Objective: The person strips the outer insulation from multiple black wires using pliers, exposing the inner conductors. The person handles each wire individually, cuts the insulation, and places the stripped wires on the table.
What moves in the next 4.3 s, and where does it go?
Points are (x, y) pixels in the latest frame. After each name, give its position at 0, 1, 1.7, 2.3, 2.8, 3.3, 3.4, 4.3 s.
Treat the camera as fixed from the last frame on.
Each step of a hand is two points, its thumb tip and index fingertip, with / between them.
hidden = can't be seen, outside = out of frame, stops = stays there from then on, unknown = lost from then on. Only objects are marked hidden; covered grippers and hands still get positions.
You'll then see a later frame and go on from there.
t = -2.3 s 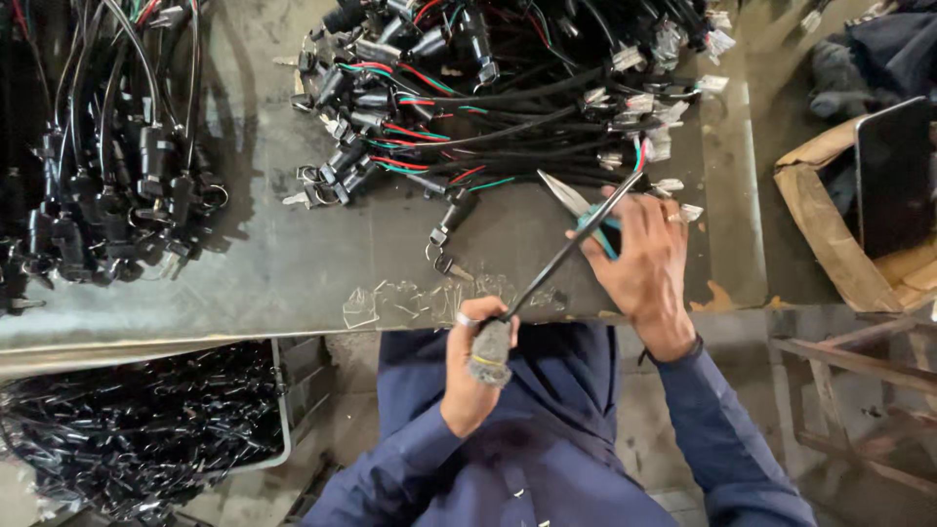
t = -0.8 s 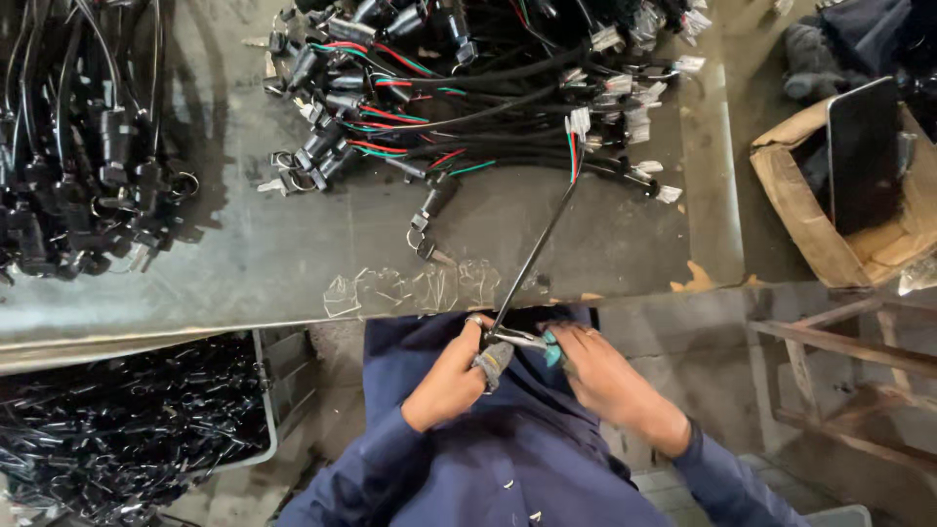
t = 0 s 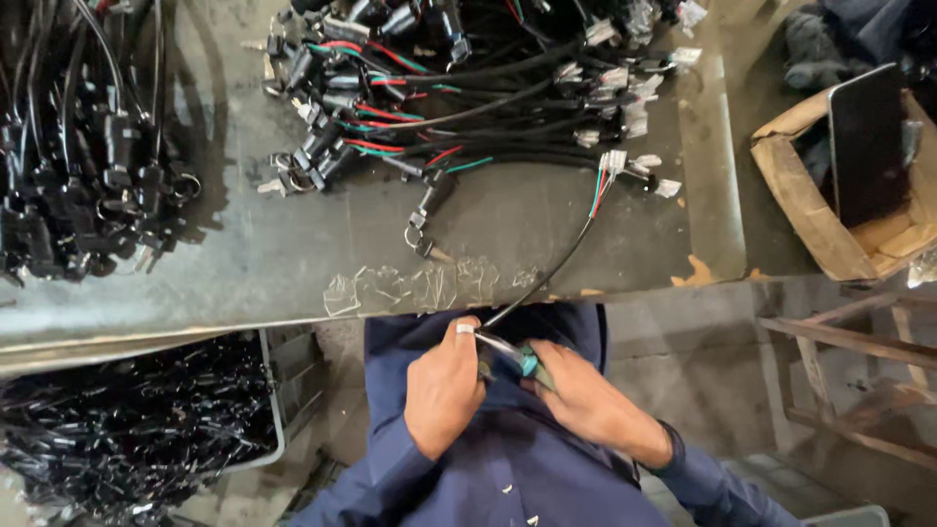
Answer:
teal-handled needle-nose pliers: (523, 359) (555, 217) (546, 185) stops
black cable with key switch: (530, 293) (144, 135) (174, 120) (218, 98) stops
black cable with key switch: hidden hidden hidden (532, 266) (603, 298) (582, 286) (572, 259) (575, 284)
left hand: (469, 367)/(470, 324) (172, 185)/(45, 139) unknown
right hand: (531, 387)/(531, 358) (554, 262)/(574, 208) (555, 246)/(547, 226) (616, 80)/(586, 79) (669, 232)/(632, 263) (575, 283)/(551, 285) (539, 302)/(528, 293) (524, 314)/(539, 266)

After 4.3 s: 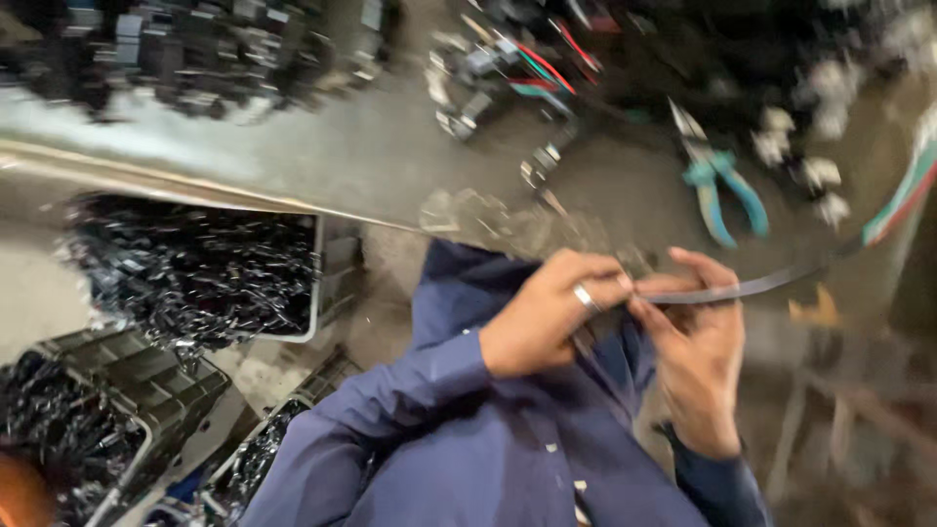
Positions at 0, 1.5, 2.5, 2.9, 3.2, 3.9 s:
teal-handled needle-nose pliers: (707, 168) (707, 168) (644, 317) (617, 334) (607, 340) (596, 344)
black cable with key switch: (710, 294) (682, 248) (655, 286) (636, 265) stops
left hand: (595, 325)/(626, 290) (588, 274)/(608, 269) (578, 320)/(594, 274) (569, 329)/(570, 304) (565, 327)/(564, 304) (541, 317)/(548, 286)
right hand: (632, 305)/(669, 261) (690, 252)/(736, 230) (647, 347)/(640, 297) (637, 370)/(628, 323) (618, 377)/(614, 333) (592, 370)/(602, 339)

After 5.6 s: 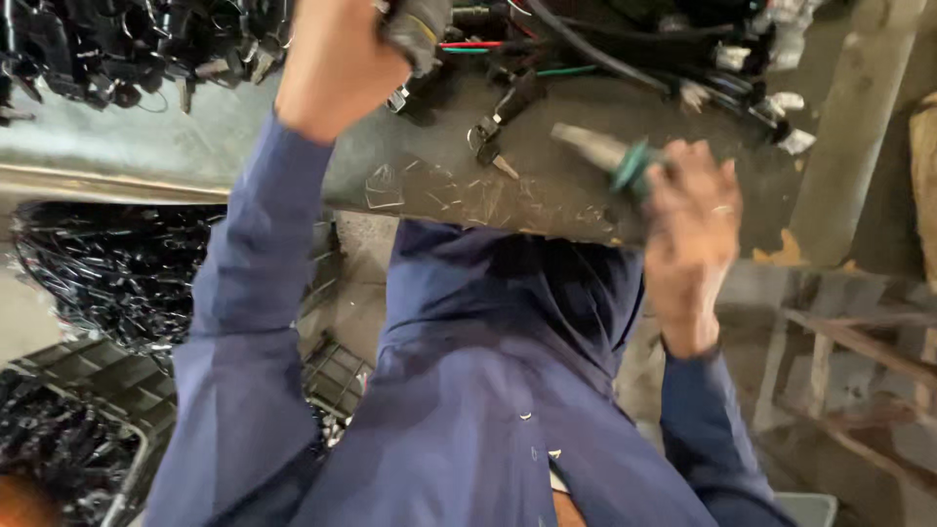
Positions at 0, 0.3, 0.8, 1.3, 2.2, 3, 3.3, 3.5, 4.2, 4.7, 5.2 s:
teal-handled needle-nose pliers: (632, 165) (680, 126) (680, 126) (680, 126) (680, 126) (680, 126) (680, 126) (680, 126) (680, 126) (680, 126) (669, 274)
black cable with key switch: (534, 15) (657, 250) (763, 292) (682, 250) (685, 260) (699, 276) (707, 290) (695, 231) (625, 200) (684, 246) (620, 177)
left hand: (418, 32)/outside (572, 318)/(591, 296) (620, 338)/(670, 308) (582, 284)/(589, 297) (568, 279)/(578, 236) (582, 298)/(595, 260) (565, 320)/(610, 277) (601, 291)/(585, 234) (580, 282)/(578, 233) (603, 291)/(603, 254) (546, 233)/(554, 219)
right hand: (646, 216)/(654, 182) (831, 94)/(671, 82) outside/(879, 193) (911, 226)/(800, 170) (621, 270)/(632, 259) (597, 298)/(646, 226) (597, 304)/(625, 224) (611, 266)/(633, 233) (573, 318)/(575, 272) (586, 308)/(595, 264) (632, 303)/(631, 279)

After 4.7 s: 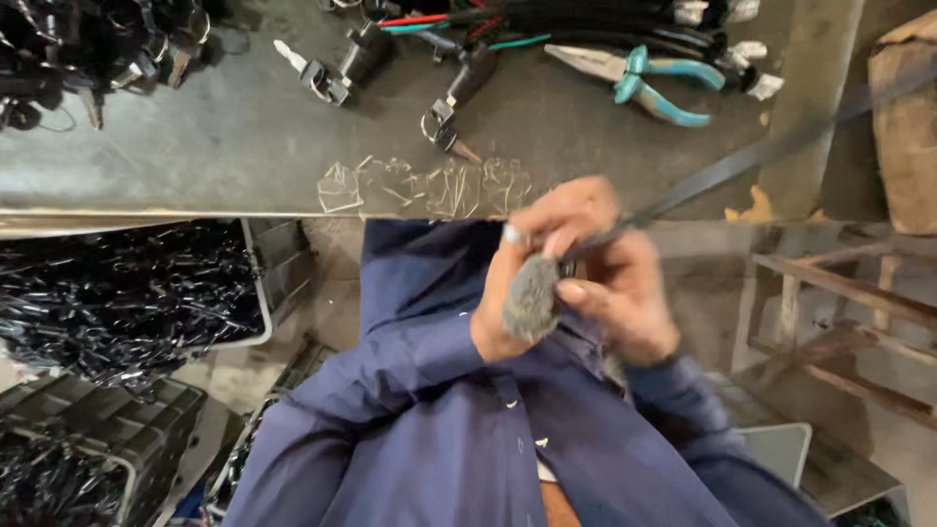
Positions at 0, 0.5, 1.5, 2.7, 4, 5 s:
teal-handled needle-nose pliers: (631, 75) (646, 231) (572, 254) (546, 274) (579, 141) (653, 57)
black cable with key switch: (659, 202) (582, 130) (548, 166) (553, 179) hidden hidden
black cable with key switch: (408, 23) (408, 23) hidden hidden (405, 34) (702, 278)
left hand: (576, 260)/(572, 220) (509, 203)/(516, 185) (523, 259)/(510, 236) (500, 275)/(499, 235) (359, 113)/(358, 29) (605, 302)/(622, 275)
right hand: (558, 285)/(564, 233) (610, 264)/(606, 239) (594, 285)/(578, 238) (553, 292)/(547, 263) (614, 184)/(611, 140) (902, 121)/(838, 92)

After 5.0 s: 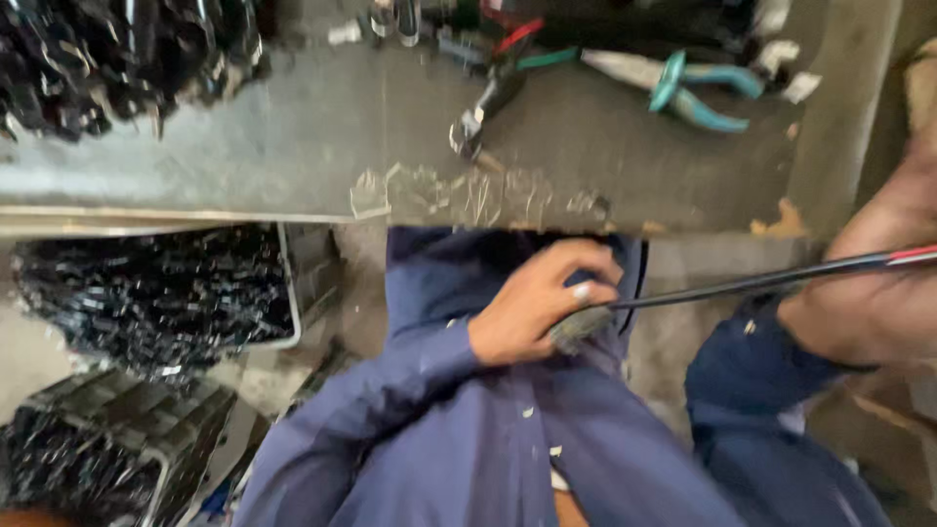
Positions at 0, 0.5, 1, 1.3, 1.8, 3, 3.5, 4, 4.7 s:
teal-handled needle-nose pliers: (668, 82) (668, 82) (668, 82) (668, 82) (668, 82) (601, 273) (614, 264) (581, 275) (565, 287)
black cable with key switch: (703, 291) (672, 187) (671, 232) (659, 223) (624, 180) (644, 201) (588, 196) (552, 201) (585, 212)
left hand: (609, 312)/(626, 287) (550, 263)/(557, 210) (541, 280)/(569, 223) (556, 277)/(568, 226) (544, 256)/(545, 213) (521, 224)/(561, 224) (547, 276)/(553, 238) (531, 276)/(524, 257) (496, 281)/(499, 238)
right hand: (886, 143)/(828, 116) (594, 231)/(594, 215) (582, 254)/(590, 241) (564, 229)/(568, 228) (540, 293)/(536, 244) (603, 318)/(600, 263) (623, 297)/(600, 235) (603, 298)/(585, 258) (567, 306)/(576, 280)

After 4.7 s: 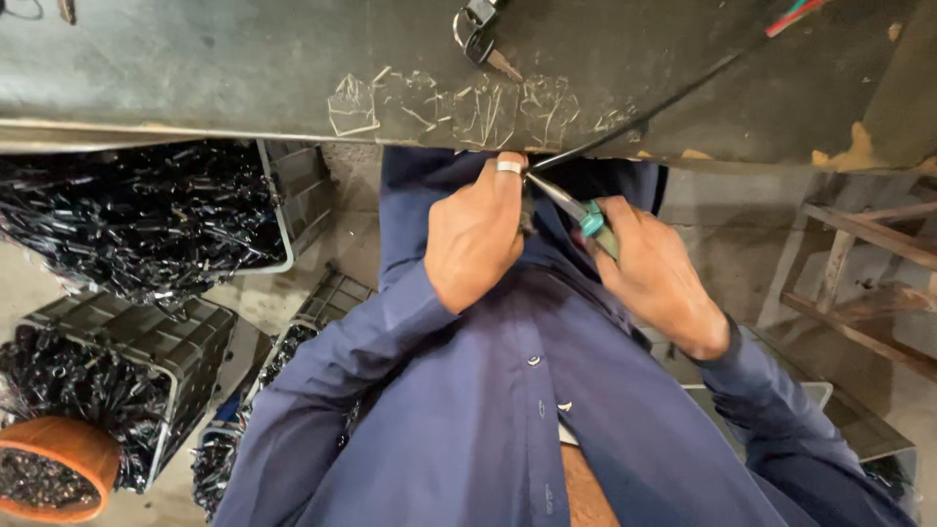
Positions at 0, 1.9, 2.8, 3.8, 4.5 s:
teal-handled needle-nose pliers: (589, 220) outside stops
black cable with key switch: hidden hidden (727, 177) (731, 172) (664, 88)
left hand: (509, 212)/(515, 160) (582, 51)/outside (593, 237)/(615, 199) (576, 218)/(607, 166) (573, 185)/(574, 129)
right hand: (588, 241)/(599, 211) (799, 79)/outside outside (603, 191)/(622, 175) (570, 231)/(574, 177)

